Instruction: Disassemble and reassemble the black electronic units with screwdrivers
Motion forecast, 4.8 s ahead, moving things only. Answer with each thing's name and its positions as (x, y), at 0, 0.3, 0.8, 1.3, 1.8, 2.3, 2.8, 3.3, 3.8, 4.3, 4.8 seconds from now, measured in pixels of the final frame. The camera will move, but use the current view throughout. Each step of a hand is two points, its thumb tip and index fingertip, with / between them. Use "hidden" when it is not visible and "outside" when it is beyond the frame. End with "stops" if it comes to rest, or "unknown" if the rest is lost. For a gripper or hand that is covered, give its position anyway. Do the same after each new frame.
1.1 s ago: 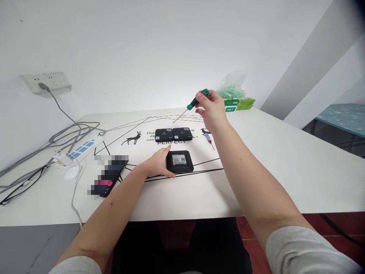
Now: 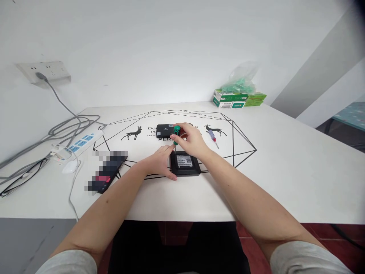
right hand: (171, 136)/(171, 128) (172, 136)/(171, 126) (172, 131)/(173, 128) (178, 128)/(171, 129) (174, 133)/(180, 131) (183, 128)/(173, 128) (172, 136)/(178, 127) (184, 132)/(173, 129) (173, 136)/(177, 126) (183, 134)/(172, 127) (174, 135)/(175, 125)

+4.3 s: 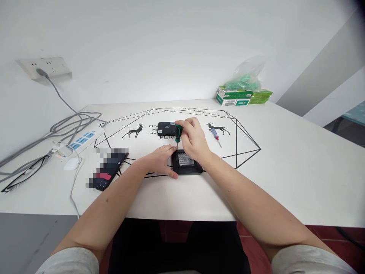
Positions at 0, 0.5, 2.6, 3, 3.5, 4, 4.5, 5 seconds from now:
right hand: (185, 132)/(173, 124) (175, 133)/(176, 123) (178, 133)/(179, 124) (186, 131)/(175, 123) (178, 134)/(178, 120) (180, 132)/(181, 118) (178, 134)/(178, 121) (178, 135)/(178, 121)

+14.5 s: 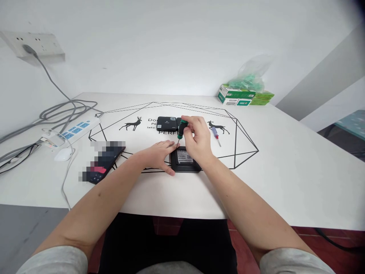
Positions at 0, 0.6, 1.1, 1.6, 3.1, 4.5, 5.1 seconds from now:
right hand: (187, 128)/(180, 119) (187, 129)/(179, 117) (177, 131)/(182, 120) (188, 130)/(179, 117) (178, 130)/(181, 116) (182, 131)/(183, 114) (183, 130)/(185, 114)

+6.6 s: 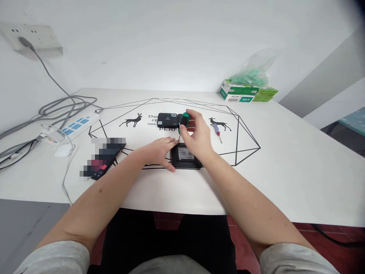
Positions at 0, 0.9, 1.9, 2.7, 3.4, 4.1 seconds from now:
black electronic unit with white label: (186, 155) (186, 156) (186, 155) (181, 148) stops
green and black screwdriver: (182, 126) (182, 126) (183, 124) (181, 127) (179, 130) (178, 133)
left hand: (176, 173)/(181, 142) (176, 172)/(182, 139) (176, 173)/(181, 138) (175, 162)/(178, 136) (177, 159)/(182, 144) (175, 157)/(183, 145)
right hand: (182, 127)/(183, 112) (182, 127)/(183, 112) (182, 126)/(184, 110) (179, 131)/(179, 114) (173, 130)/(176, 119) (181, 126)/(173, 121)

